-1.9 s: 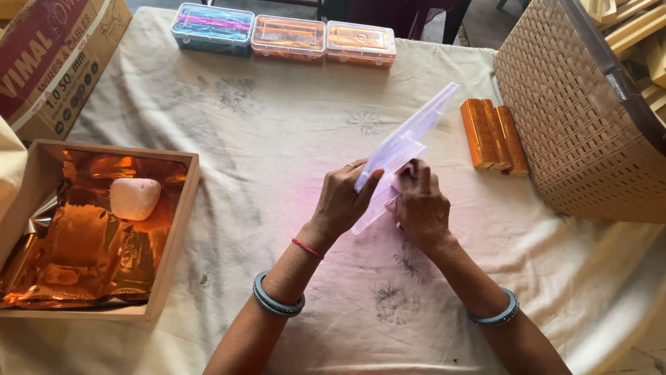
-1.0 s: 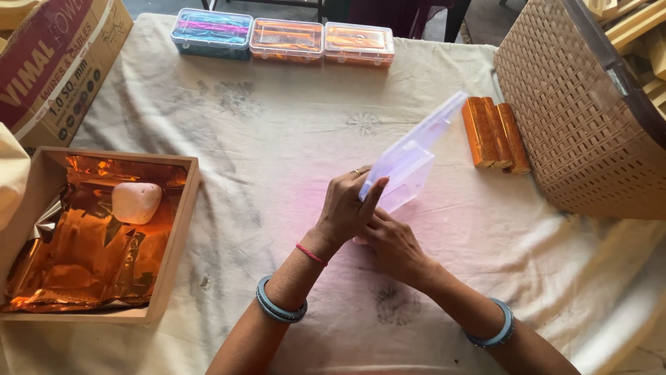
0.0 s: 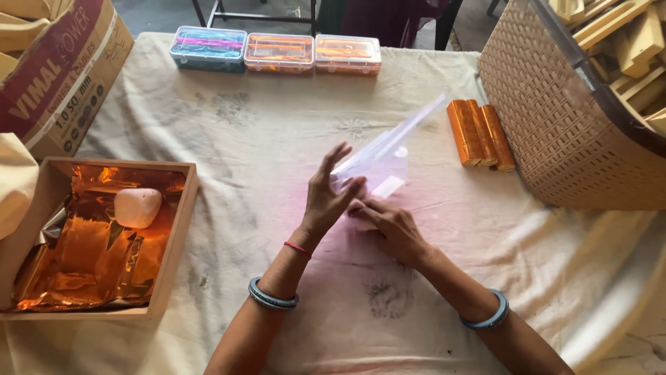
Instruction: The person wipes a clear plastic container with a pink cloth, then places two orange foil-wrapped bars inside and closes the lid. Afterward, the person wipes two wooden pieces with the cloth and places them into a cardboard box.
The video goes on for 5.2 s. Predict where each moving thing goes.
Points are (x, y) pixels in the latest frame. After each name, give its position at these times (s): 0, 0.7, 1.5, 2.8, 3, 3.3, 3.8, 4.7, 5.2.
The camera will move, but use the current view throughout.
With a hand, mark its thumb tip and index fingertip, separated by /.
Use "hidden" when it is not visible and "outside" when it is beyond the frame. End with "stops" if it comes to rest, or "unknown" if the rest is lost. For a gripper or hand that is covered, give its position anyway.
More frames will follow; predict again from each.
clear plastic hinged container: (381, 167) (397, 181) (398, 173) (328, 153) (344, 174) (362, 181) (390, 184) (349, 159) (360, 159)
pink cloth: (361, 217) (378, 218) (395, 219) (414, 187) (404, 201) (409, 197) (393, 202) (383, 192) (358, 205)
left hand: (366, 179)/(352, 148) (368, 178)/(363, 166) (376, 181)/(371, 170) (288, 147)/(313, 145) (309, 158)/(333, 162) (327, 165)/(351, 173) (352, 176)/(369, 170) (324, 172)/(328, 159) (333, 180)/(344, 172)
right hand: (367, 220)/(354, 200) (386, 188)/(384, 167) (397, 188)/(386, 181) (432, 174)/(421, 179) (419, 172)/(401, 162) (413, 177)/(392, 174) (399, 183)/(364, 183) (394, 187)/(408, 156) (368, 211)/(363, 193)

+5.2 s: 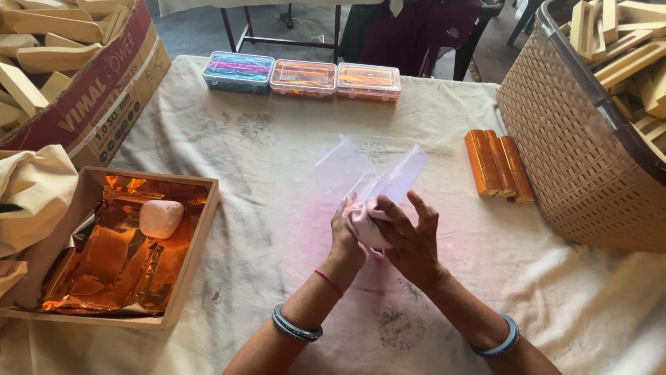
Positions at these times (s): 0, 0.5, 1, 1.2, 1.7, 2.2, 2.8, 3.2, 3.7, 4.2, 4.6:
clear plastic hinged container: (373, 179) (350, 170) (338, 172) (345, 177) (384, 168) (391, 194) (401, 193) (417, 204) (422, 204) (401, 200) (351, 180)
pink cloth: (368, 225) (409, 217) (405, 234) (409, 236) (372, 226) (396, 220) (371, 253) (392, 245) (399, 236) (386, 283) (430, 230)
left hand: (345, 199)/(356, 191) (317, 181)/(332, 174) (307, 174)/(322, 169) (310, 173)/(329, 172) (362, 187)/(369, 182) (368, 204)/(372, 183) (375, 200)/(383, 201) (390, 219)/(398, 199) (394, 222)/(404, 200) (381, 208)/(386, 188) (313, 178)/(334, 177)
right hand: (378, 231)/(374, 213) (413, 209)/(417, 196) (410, 272)/(398, 213) (411, 246)/(397, 219) (375, 214)/(380, 190) (395, 218)/(399, 200) (373, 233)/(367, 212) (393, 244)/(389, 235) (403, 236)/(402, 225) (386, 283)/(389, 272) (439, 220)/(434, 208)

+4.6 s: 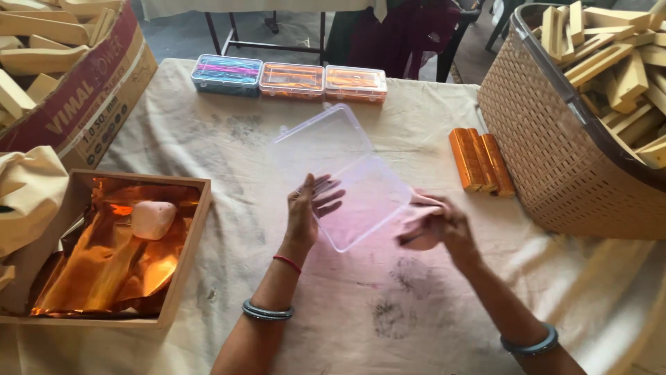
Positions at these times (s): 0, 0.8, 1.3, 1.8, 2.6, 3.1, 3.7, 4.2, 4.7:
clear plastic hinged container: (343, 177) (410, 239) (375, 220) (351, 193) (350, 183) (360, 187) (358, 176) stops
pink cloth: (420, 223) (382, 250) (410, 246) (407, 235) (484, 277) (537, 262) stops
left hand: (307, 175)/(327, 175) (368, 205)/(382, 198) (349, 200)/(357, 193) (318, 185)/(324, 193) (314, 176)/(317, 176) (336, 159)/(335, 159) (327, 179)/(320, 164) stops
right hand: (429, 213)/(424, 202) (396, 222)/(364, 227) (411, 216)/(381, 214) (424, 207)/(416, 197) (463, 271)/(457, 256) (405, 248)/(402, 211) (387, 223)/(387, 213) (421, 194)/(420, 191) (472, 168)/(486, 161)

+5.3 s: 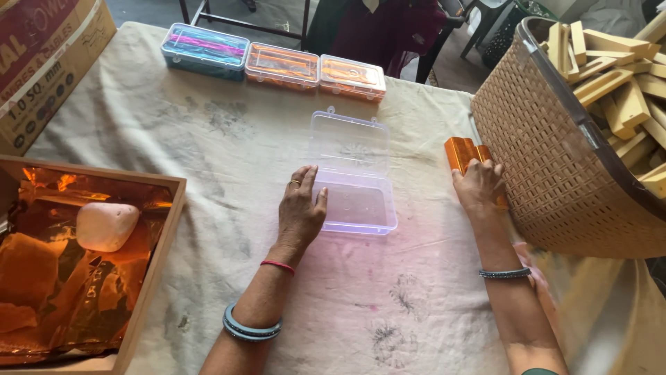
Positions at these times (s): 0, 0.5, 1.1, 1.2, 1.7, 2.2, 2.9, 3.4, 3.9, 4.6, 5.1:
orange foil-wrapped bar: (457, 154) (453, 155) (447, 171) (449, 171) (372, 209) (356, 204) (347, 189) (354, 190) (355, 188) stops
left hand: (323, 189)/(313, 167) (324, 190)/(314, 167) (323, 190)/(313, 167) (323, 189)/(313, 166) (313, 175)/(314, 167) (307, 179)/(308, 152) (329, 185)/(319, 167) (325, 191)/(322, 173) (326, 191)/(322, 175) (325, 193)/(320, 174) (325, 180)/(321, 176)
right hand: (452, 173)/(470, 168) (443, 176)/(468, 165) (447, 175)/(461, 174) (449, 171)/(453, 170) (393, 211)/(378, 203) (363, 208)/(356, 195) (363, 204)/(360, 173) (381, 204)/(388, 196) (385, 201)/(390, 193) (450, 175)/(459, 165) (490, 174)/(494, 172)

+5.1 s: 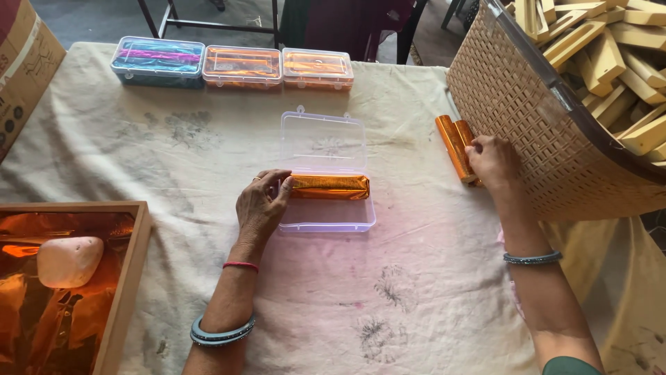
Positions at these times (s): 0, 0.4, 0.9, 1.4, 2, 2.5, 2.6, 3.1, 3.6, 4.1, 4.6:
orange foil-wrapped bar: (455, 149) (445, 148) (452, 136) (413, 171) (325, 217) (331, 215) (331, 214) (331, 210) (332, 202) (328, 199) (325, 197)
left hand: (293, 180)/(290, 176) (287, 180)/(290, 176) (289, 178)/(292, 174) (282, 175)/(287, 173) (279, 167)/(295, 175) (304, 221)/(293, 204) (300, 219)/(285, 212) (305, 220)/(293, 210) (310, 206)/(295, 197) (301, 209)/(293, 196) (292, 207)/(293, 166)
right hand: (467, 149)/(472, 147) (452, 152)/(461, 152) (444, 148)/(450, 144) (428, 170)/(417, 160) (343, 220)/(335, 201) (340, 220)/(331, 203) (340, 220)/(329, 204) (364, 215)/(362, 201) (358, 218)/(363, 200) (360, 209)/(359, 196) (361, 206)/(360, 194)

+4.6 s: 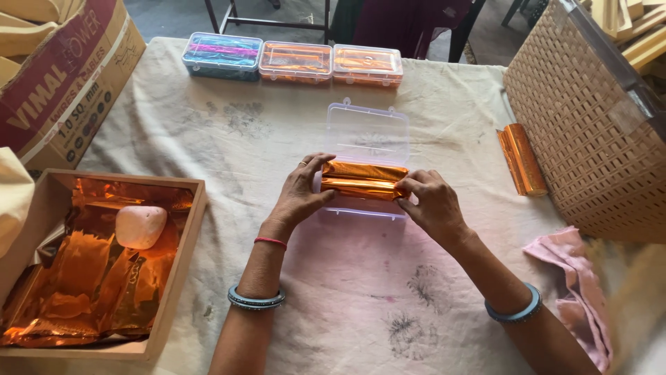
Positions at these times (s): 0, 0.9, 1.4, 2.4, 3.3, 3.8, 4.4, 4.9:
orange foil-wrapped bar: (522, 159) (514, 149) (514, 145) (479, 159) (366, 200) (362, 196) (355, 194) (362, 195)
left hand: (331, 197)/(335, 157) (338, 191)/(337, 173) (339, 193)/(338, 171) (336, 191)/(334, 170) (319, 171)/(334, 164) (329, 166)/(338, 168) (340, 203)/(334, 185) (337, 205)/(334, 185)
right hand: (398, 201)/(398, 189) (524, 168)/(528, 175) (522, 164)/(533, 163) (488, 175)/(487, 166) (401, 207)/(380, 189) (385, 209)/(377, 191) (383, 211)/(377, 186) (395, 208)/(392, 196)

